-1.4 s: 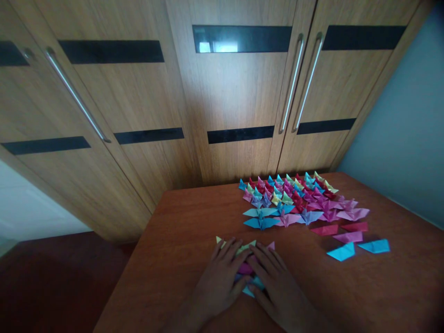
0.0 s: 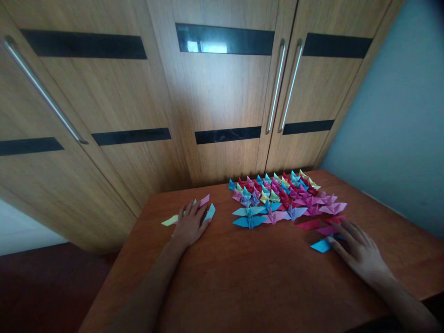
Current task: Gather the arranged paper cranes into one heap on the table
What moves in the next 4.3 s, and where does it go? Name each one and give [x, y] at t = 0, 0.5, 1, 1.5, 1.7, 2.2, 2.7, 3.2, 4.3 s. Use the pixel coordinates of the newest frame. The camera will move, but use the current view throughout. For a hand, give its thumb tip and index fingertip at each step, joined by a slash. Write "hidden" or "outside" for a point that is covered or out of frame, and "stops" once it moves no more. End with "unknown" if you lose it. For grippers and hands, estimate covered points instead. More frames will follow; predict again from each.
flat blue paper piece: [318, 260] [315, 267] [246, 325] [246, 308] [239, 299] [197, 263] [176, 248] [180, 224] [177, 236]
flat blue paper piece: [348, 243] [347, 246] [262, 253] [237, 261] [238, 259] [231, 266] [223, 272] [210, 251] [208, 258]
flat red paper piece: [309, 225] [301, 240] hidden hidden hidden hidden hidden [142, 266] [153, 256]
flat red paper piece: [336, 220] [326, 230] [249, 241] [229, 238] [228, 239] [226, 246] [232, 265] [218, 244] [210, 222]
flat magenta paper piece: [321, 241] [316, 247] [278, 257] [229, 268] [229, 266] [189, 250] [176, 238] hidden [173, 226]
left hand: [210, 219]/[209, 205] [213, 238]/[216, 222] [247, 317]/[247, 264] outside/[236, 266] [244, 316]/[239, 266] [190, 275]/[198, 255] [175, 254]/[178, 245] [179, 228]/[182, 225] [206, 264]/[213, 256]

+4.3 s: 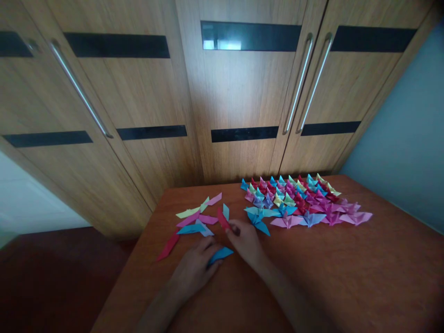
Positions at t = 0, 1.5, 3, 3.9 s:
flat blue paper piece: [221, 255] [210, 235] stops
flat red paper piece: [223, 219] [217, 211] stops
pair of blue paper cranes: [258, 218] [261, 219] [176, 201] [176, 201]
light pink paper crane: [287, 221] [277, 222] [194, 207] [194, 207]
lavender paper crane: [313, 219] [313, 219] [313, 219] [263, 231]
bunch of magenta and red paper cranes: [331, 215] [331, 215] [324, 212] [269, 220]
left hand: [218, 261]/[225, 253] [256, 213]/[255, 214] [252, 233]/[259, 222] [264, 236]/[267, 209]
right hand: [229, 230]/[225, 227] [275, 212]/[272, 214] [330, 201]/[333, 198] [271, 210]/[267, 207]

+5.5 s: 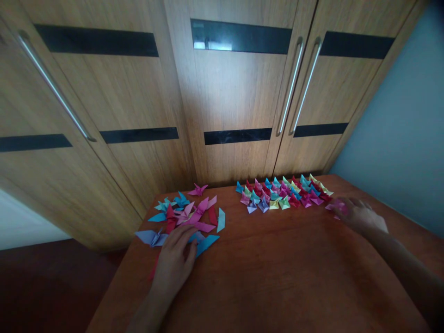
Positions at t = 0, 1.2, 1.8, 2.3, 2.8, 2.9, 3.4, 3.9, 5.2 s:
lavender paper crane: [152, 239] [143, 235] stops
pair of pink paper cranes: [337, 207] [211, 194] [201, 201] stops
bunch of small multicolored origami: [264, 194] [264, 194] [261, 196] [263, 197] [265, 207] [266, 213] [238, 215] [199, 234] [198, 235]
handful of purple, teal and yellow origami: hidden hidden hidden hidden hidden hidden [285, 244] [285, 244] [273, 240]
small green origami piece: hidden hidden hidden hidden hidden hidden [239, 216] [208, 272] [208, 272]
left hand: [194, 240]/[199, 231] [178, 239]/[182, 230] [208, 235]/[212, 221] [252, 192]/[243, 181] [264, 224]/[255, 196] [263, 227]/[255, 200] [237, 219]/[239, 203] [178, 232]/[180, 218] [268, 253]/[273, 228]
right hand: [332, 205]/[336, 200] [211, 190]/[211, 184] [262, 181]/[260, 179] [255, 180]/[257, 178] [254, 192]/[255, 190] [253, 195]/[255, 194] [238, 201]/[232, 207] [230, 199]/[226, 196] [279, 228]/[273, 224]

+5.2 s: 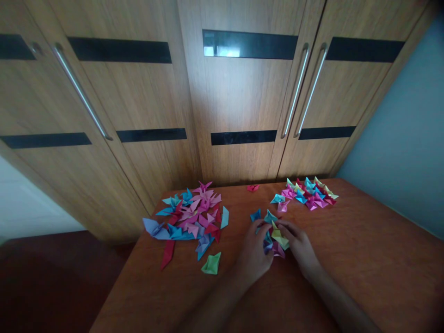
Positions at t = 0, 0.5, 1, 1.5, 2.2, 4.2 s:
handful of purple, teal and yellow origami: [275, 239] [199, 226] [193, 236] [179, 238] stops
small red origami piece: [253, 188] [253, 188] [253, 188] [251, 189] [223, 229] [223, 229]
small blue origami piece: [256, 216] [256, 216] [256, 216] [256, 216] [251, 225] [235, 231]
left hand: [270, 250]/[275, 227] [196, 229]/[192, 210] [190, 238]/[193, 222] [228, 254]/[239, 246] [231, 255]/[243, 248] [293, 215]/[285, 190]
right hand: [281, 227]/[276, 223] [210, 209]/[207, 205] [249, 203]/[243, 195] [250, 192]/[249, 185] [249, 233]/[243, 224] [293, 196]/[292, 191]

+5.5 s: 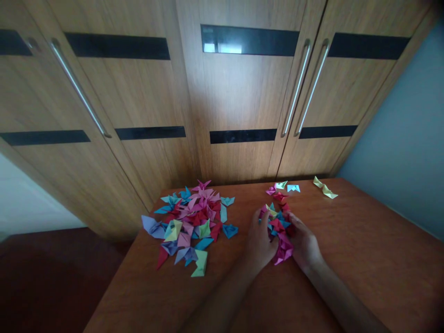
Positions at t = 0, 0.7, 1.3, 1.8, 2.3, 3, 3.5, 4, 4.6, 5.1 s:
cluster of small pink, blue and red origami: [279, 228] [211, 243] [218, 236] [222, 239] [229, 242] stops
small green origami piece: [200, 264] [200, 264] [197, 263] [199, 270] [201, 279] stops
small teal origami piece: hidden [258, 211] [258, 211] [246, 215] [222, 219] [222, 219] [222, 219] [222, 219] hidden hidden
pair of small yellow origami pieces: [325, 188] [325, 188] [325, 188] [325, 188] [325, 188] [317, 181] [302, 182] [268, 192] [232, 207] [208, 215]
few small pink, green and blue origami pieces: [282, 191] [282, 191] [282, 191] [282, 191] [282, 191] [282, 191] [282, 191] [269, 198] [230, 217] [224, 227]
left hand: [274, 238]/[273, 211] [178, 249]/[190, 229] [240, 264]/[242, 240] [214, 237]/[214, 218] [217, 241]/[215, 225] [213, 241]/[217, 224] [213, 243]/[219, 226] [215, 244]/[221, 228] [218, 245]/[219, 226] [208, 232]/[208, 224]
right hand: [291, 219]/[284, 212] [234, 208]/[231, 201] [261, 212]/[263, 203] [247, 213]/[243, 213] [243, 200]/[240, 194] [317, 185]/[321, 177] [302, 181]/[301, 180] [270, 185]/[267, 186] [238, 204]/[235, 198] [227, 198]/[223, 195]

